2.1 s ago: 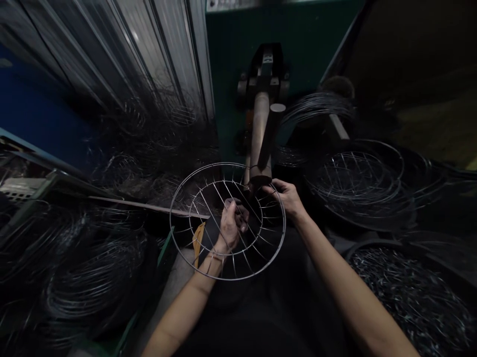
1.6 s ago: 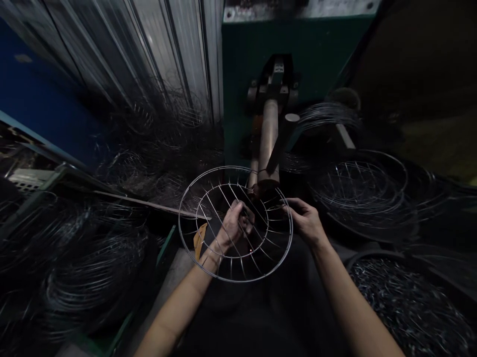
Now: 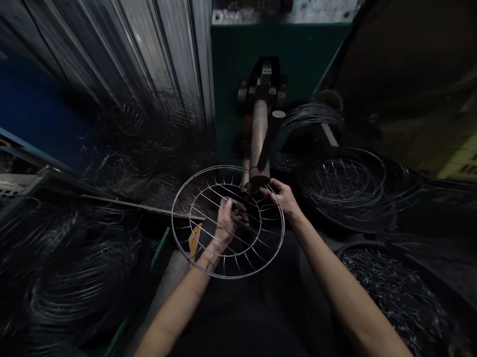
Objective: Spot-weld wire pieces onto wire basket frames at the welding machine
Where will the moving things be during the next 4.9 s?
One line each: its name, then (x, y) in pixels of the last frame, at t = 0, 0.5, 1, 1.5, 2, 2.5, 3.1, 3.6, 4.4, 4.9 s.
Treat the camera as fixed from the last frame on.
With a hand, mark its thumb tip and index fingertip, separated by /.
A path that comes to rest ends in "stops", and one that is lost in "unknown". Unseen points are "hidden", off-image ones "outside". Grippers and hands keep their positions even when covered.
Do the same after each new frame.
round wire basket frame: (228, 221) (222, 220) (226, 227) (229, 223) (235, 229) (233, 229) (229, 225) (230, 223) (222, 223) (225, 229)
left hand: (232, 198)/(236, 204) (229, 199)/(232, 204) (226, 201)/(233, 205) (226, 197)/(231, 201) (232, 202)/(235, 206) (229, 202)/(229, 207) (224, 203)/(226, 206) (223, 202)/(224, 205) (221, 202)/(220, 206) (216, 209)/(219, 212)
right hand: (259, 188)/(261, 188) (259, 189)/(259, 178) (266, 199)/(263, 193) (261, 190)/(264, 190) (266, 197)/(269, 195) (271, 203)/(268, 198) (261, 191)/(261, 191) (265, 195)/(264, 190) (264, 195)/(263, 190) (267, 206)/(267, 199)

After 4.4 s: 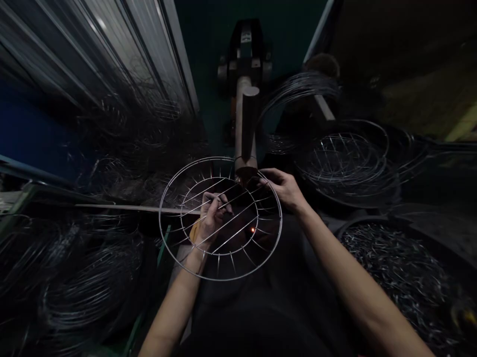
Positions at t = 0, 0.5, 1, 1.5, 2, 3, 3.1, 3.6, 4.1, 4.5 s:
left hand: (217, 197)/(217, 200) (213, 203)/(217, 207) (210, 198)/(214, 201) (212, 197)/(215, 200) (211, 198)/(217, 199) (214, 201)/(224, 192) (213, 200)/(220, 194) (214, 199)/(219, 195) (214, 196)/(225, 196) (216, 201)/(229, 197)
right hand: (261, 183)/(260, 178) (265, 194)/(265, 187) (259, 183)/(263, 182) (256, 181)/(266, 181) (256, 181)/(261, 180) (261, 187)/(258, 180) (258, 184)/(256, 180) (252, 177)/(252, 176) (262, 183)/(260, 178) (267, 193)/(264, 187)

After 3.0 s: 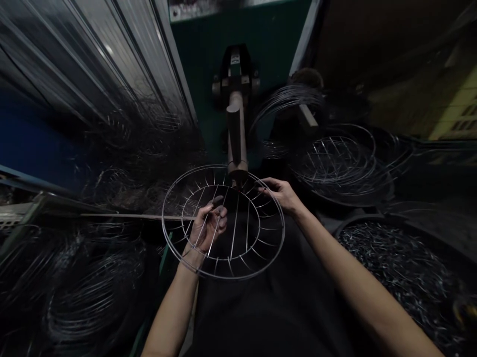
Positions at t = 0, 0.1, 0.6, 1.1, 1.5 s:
right hand: (258, 191)/(255, 184) (256, 189)/(253, 184) (249, 182)/(250, 181) (259, 187)/(257, 182) (264, 197)/(262, 191)

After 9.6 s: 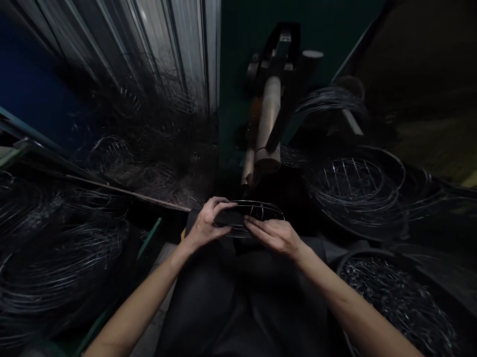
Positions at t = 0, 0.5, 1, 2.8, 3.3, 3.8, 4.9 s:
small oval wire frame: (250, 218) (251, 212) (253, 208) (232, 200) (264, 237) (257, 226) (250, 215)
left hand: (229, 225)/(235, 204) (229, 221)/(235, 201) (232, 218)/(238, 198) (202, 203)/(193, 179) (239, 241)/(248, 218) (233, 233)/(245, 210) (230, 223)/(241, 199)
right hand: (258, 228)/(246, 223) (260, 223)/(249, 219) (260, 220)/(250, 217) (327, 253)/(326, 242) unknown

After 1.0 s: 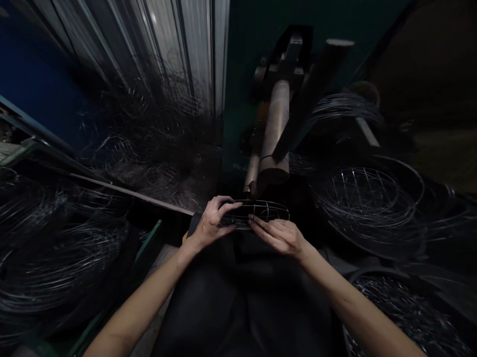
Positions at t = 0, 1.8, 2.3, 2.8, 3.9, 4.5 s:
small oval wire frame: (255, 215) (233, 206) (265, 246) (258, 234) (252, 222) (258, 214)
left hand: (233, 224)/(240, 204) (202, 207)/(194, 182) (239, 248)/(249, 225) (233, 240)/(246, 217) (230, 229)/(243, 205) (234, 224)/(244, 201)
right hand: (261, 229)/(251, 224) (333, 268)/(331, 256) unknown

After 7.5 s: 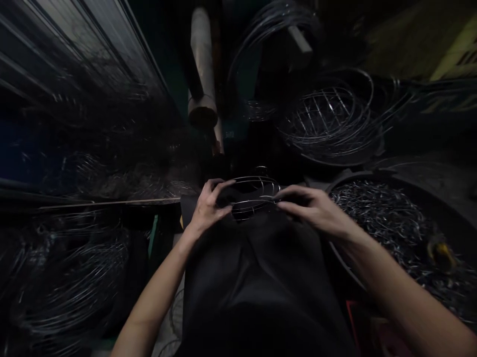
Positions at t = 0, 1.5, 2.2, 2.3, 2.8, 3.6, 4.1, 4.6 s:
small oval wire frame: (250, 194) (246, 189) (242, 185) (249, 192) (254, 193) (247, 187) (246, 187) (244, 182)
left hand: (231, 203)/(234, 181) (231, 202)/(230, 180) (223, 203)/(222, 180) (226, 206)/(228, 184) (233, 207)/(233, 184) (232, 204)/(238, 178) (230, 201)/(233, 176) (224, 198)/(227, 176)
right hand: (283, 205)/(276, 194) (251, 194)/(247, 189) (299, 220)/(286, 209) (324, 230)/(308, 219) (307, 216)/(307, 212) (254, 185)/(258, 187) (250, 187)/(253, 186) (246, 187)/(244, 186)

